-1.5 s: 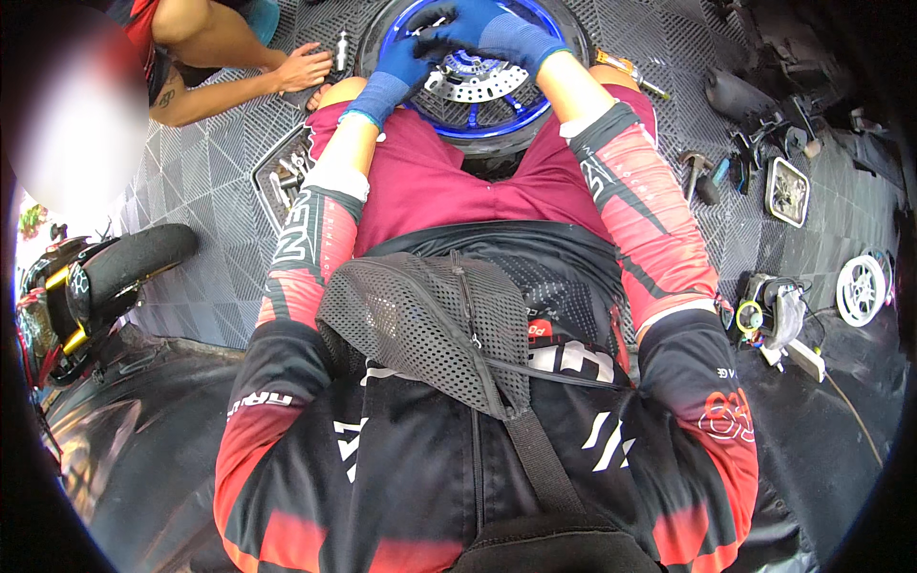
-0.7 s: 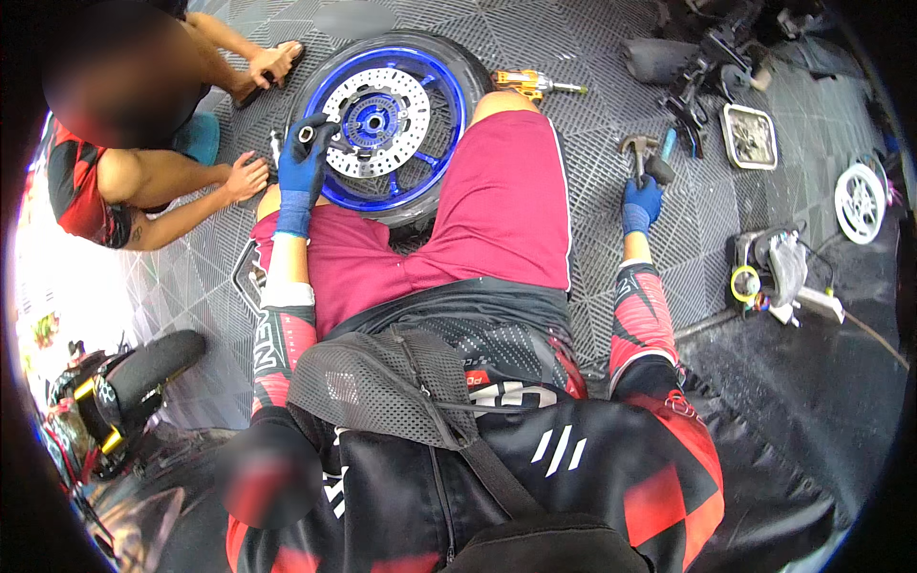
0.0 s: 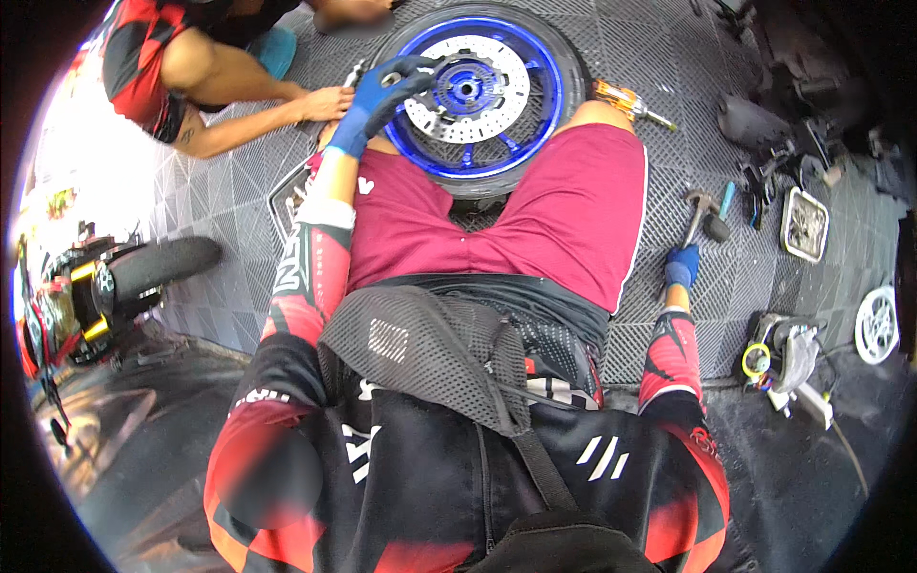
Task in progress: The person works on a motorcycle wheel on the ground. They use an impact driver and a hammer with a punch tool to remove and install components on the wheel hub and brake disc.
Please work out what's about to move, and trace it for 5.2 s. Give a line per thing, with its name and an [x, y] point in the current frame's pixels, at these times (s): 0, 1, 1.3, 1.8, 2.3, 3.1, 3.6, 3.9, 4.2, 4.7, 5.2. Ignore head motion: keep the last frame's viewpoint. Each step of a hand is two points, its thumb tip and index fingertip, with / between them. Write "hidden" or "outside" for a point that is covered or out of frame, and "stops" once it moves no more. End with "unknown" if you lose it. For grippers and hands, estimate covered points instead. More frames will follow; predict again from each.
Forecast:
metal impact driver: [352, 74] [352, 74] [375, 33] [396, 23] outside outside [507, 8] hidden hidden hidden hidden
long socket bit: [391, 79] hidden hidden [456, 64] [460, 50] [455, 58] [462, 54] hidden hidden hidden hidden
left hand: [431, 76]/[437, 67] [459, 86]/[457, 75] [486, 60]/[482, 47] [467, 62]/[474, 66] [468, 59]/[471, 68] [467, 63]/[470, 69] [476, 62]/[477, 68] [467, 58]/[474, 48] [436, 67]/[448, 46] [435, 64]/[436, 50] [427, 46]/[422, 48]
right hand: [680, 249]/[689, 251] [311, 128]/[307, 117] [349, 87]/[334, 65] [326, 98]/[324, 67] [359, 13]/[383, 17] [364, 30]/[374, 21] [367, 2]/[381, 23] [367, 6]/[380, 17] [345, 55]/[338, 44] [357, 41]/[357, 39] [362, 51]/[375, 24]

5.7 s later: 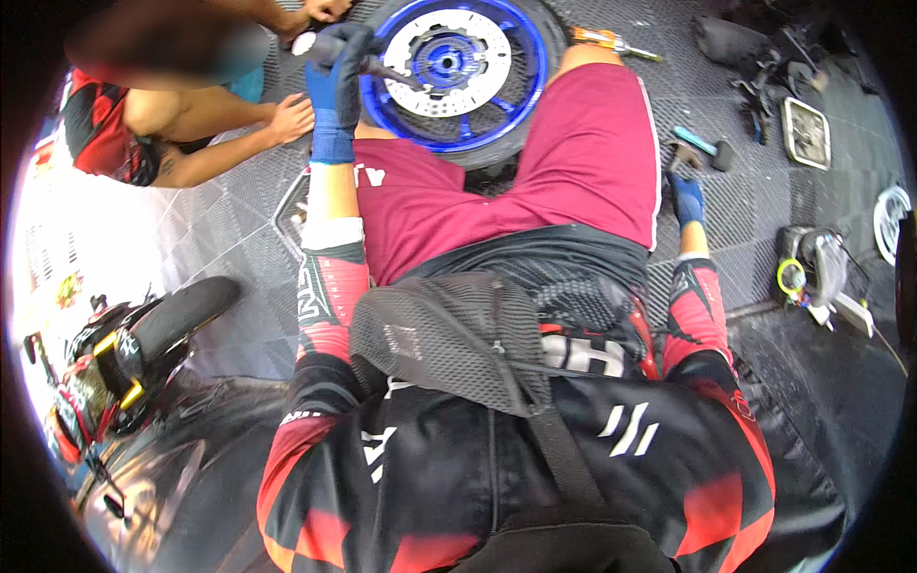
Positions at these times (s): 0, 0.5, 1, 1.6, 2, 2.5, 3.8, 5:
claw hammer: [679, 166] [671, 160] [677, 168] [679, 111] outside hidden hidden [597, 107]
metal impact driver: [332, 53] [334, 49] [352, 37] [379, 39] [395, 20] [392, 21] [413, 10] [402, 5]
left hand: [352, 40]/[353, 40] [341, 12]/[351, 15] [388, 13]/[389, 32] [398, 15]/[399, 27] [416, 8]/[407, 8] [404, 5]/[393, 6] [434, 5]/[431, 4] outside/[398, 3]
right hand: [663, 163]/[675, 175] [654, 167]/[669, 173] [663, 173]/[673, 179] [671, 119]/[680, 124] outside unknown

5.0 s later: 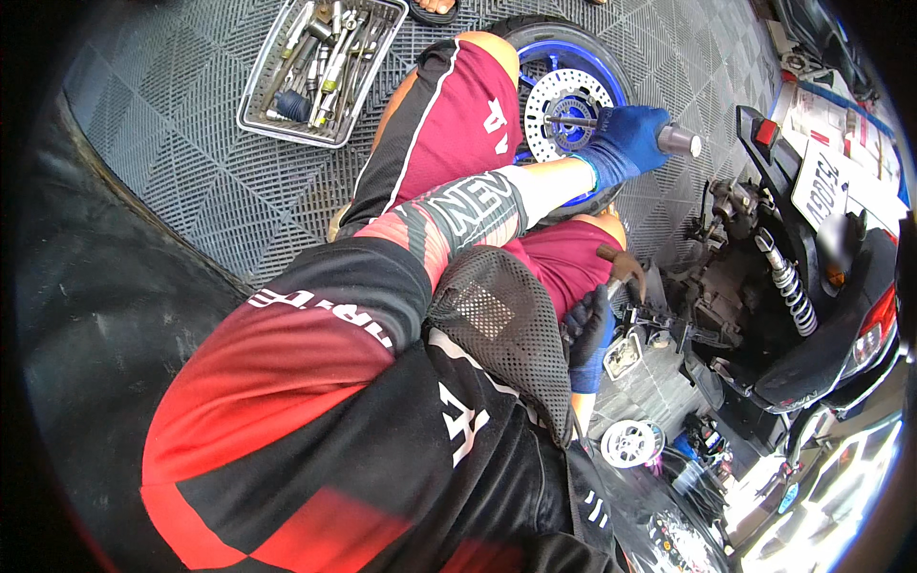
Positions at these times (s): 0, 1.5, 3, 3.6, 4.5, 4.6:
claw hammer: [613, 284] [607, 299] [608, 289] [736, 285] [749, 273] [742, 268]
metal impact driver: [662, 138] [636, 69] [672, 158] [667, 171] [674, 181] [674, 181]
long socket bit: [573, 122] [599, 131] hidden hidden hidden hidden
left hand: [673, 149]/[662, 133] [663, 80]/[642, 86] [677, 184]/[664, 180] [677, 190]/[667, 180] [682, 202]/[670, 188] [682, 202]/[670, 187]
right hand: [605, 287]/[590, 306] [600, 296]/[584, 304] [599, 290]/[584, 299] [729, 283]/[710, 280] [743, 274]/[723, 281] [737, 268]/[716, 277]

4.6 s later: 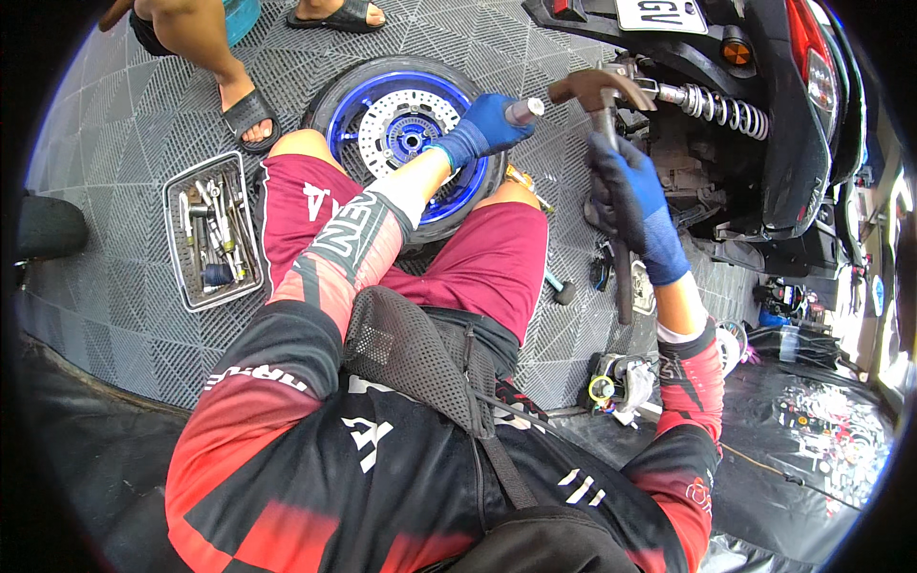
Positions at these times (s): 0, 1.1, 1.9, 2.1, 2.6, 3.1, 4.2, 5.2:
claw hammer: [605, 132] [663, 118] [663, 145] [614, 139] [573, 242] [577, 241] [652, 163] [602, 222]
metal impact driver: [516, 115] [516, 117] [519, 114] [521, 114] [522, 109] [531, 110] [550, 115] [545, 114]
left hand: [535, 125]/[520, 122] [534, 126]/[524, 120] [530, 124]/[521, 116] [532, 117]/[519, 106] [540, 133]/[525, 130] [548, 132]/[540, 117] [564, 127]/[551, 116] [558, 120]/[543, 107]
right hand: [595, 137]/[591, 163] [652, 128]/[645, 153] [690, 162]/[671, 159] [595, 164]/[587, 177] [570, 244]/[564, 270] [571, 246]/[566, 269] [719, 164]/[702, 171] [600, 230]/[589, 252]

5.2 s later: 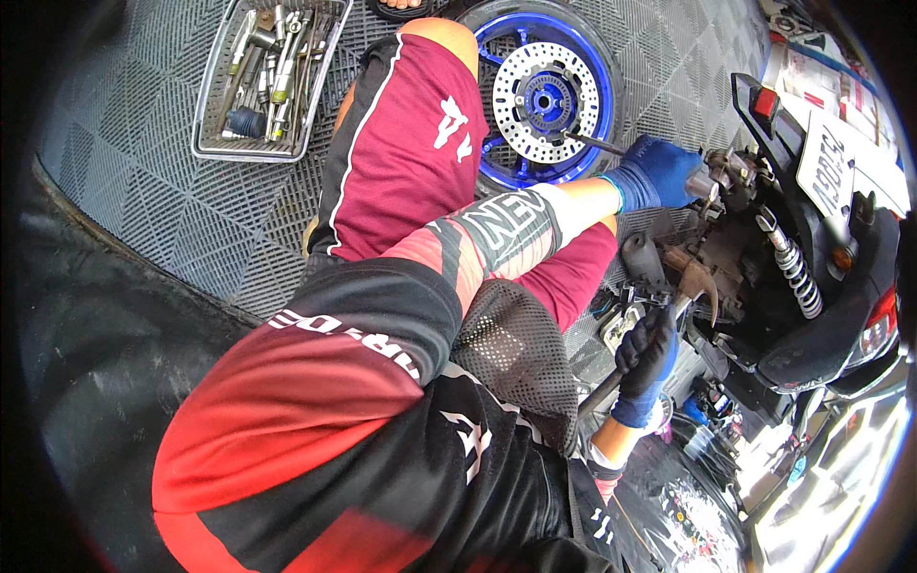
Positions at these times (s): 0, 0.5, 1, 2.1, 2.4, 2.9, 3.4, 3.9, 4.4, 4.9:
claw hammer: [678, 307] [650, 288] [644, 293] [727, 247] [736, 244] [747, 258] [796, 407] [688, 298] [621, 322] [635, 345]
metal impact driver: [688, 179] [685, 157] [683, 140] [686, 172] [690, 164] [687, 171] [689, 166] [688, 162] [670, 148] [646, 127]
left hand: [696, 194]/[690, 170] [689, 182]/[679, 163] [685, 165]/[674, 148] [692, 183]/[687, 163] [687, 194]/[681, 180] [691, 190]/[684, 168] [693, 185]/[686, 163] [701, 177]/[689, 152] [667, 179]/[655, 166] [669, 143]/[651, 139]
right hand: [672, 312]/[651, 322] [638, 295]/[621, 307] [639, 298]/[621, 307] [724, 255]/[710, 260] [725, 250]/[709, 259] [733, 259]/[718, 266] [810, 341]/[816, 323] [678, 294]/[666, 307] [583, 301]/[571, 312] [574, 299]/[558, 311]

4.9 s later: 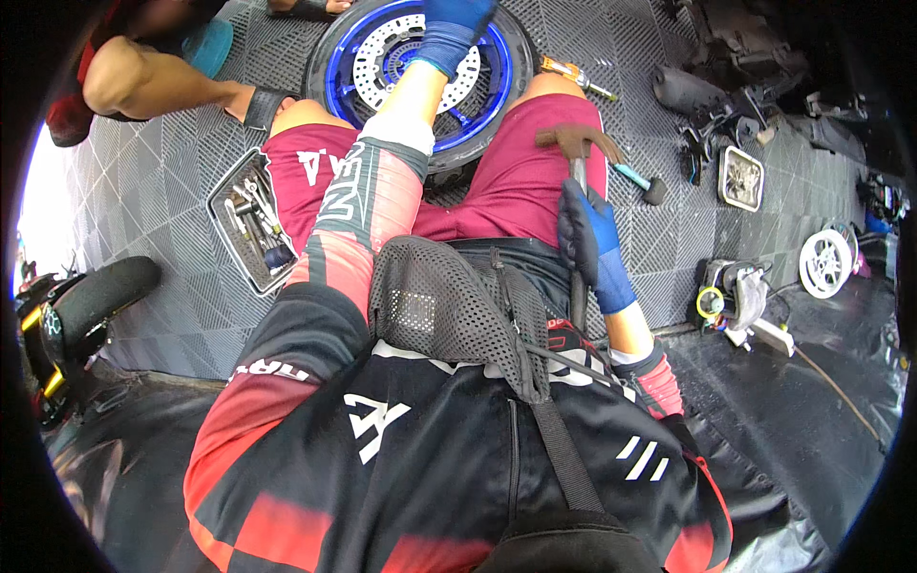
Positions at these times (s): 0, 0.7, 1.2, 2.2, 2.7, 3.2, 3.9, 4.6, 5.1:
claw hammer: [577, 175] [589, 164] [632, 209] hidden hidden hidden [614, 209] stops
metal impact driver: outside [437, 14] outside outside outside outside outside [292, 8] [301, 12]
long socket bit: hidden hidden hidden [383, 67] [356, 52] [368, 53] [386, 54] [400, 58] [397, 44]
left hand: outside [473, 40]/[464, 49] [472, 10]/[463, 30] outside/[398, 14] outside outside outside/[349, 16] [321, 1]/[354, 22] outside/[369, 21]
right hand: [569, 182]/[567, 207] [572, 172]/[566, 196] [618, 207]/[614, 218] [500, 99]/[493, 93] [455, 104]/[449, 99] [470, 106]/[457, 99] [449, 84]/[433, 89] [433, 83]/[422, 88] [409, 57]/[399, 61]

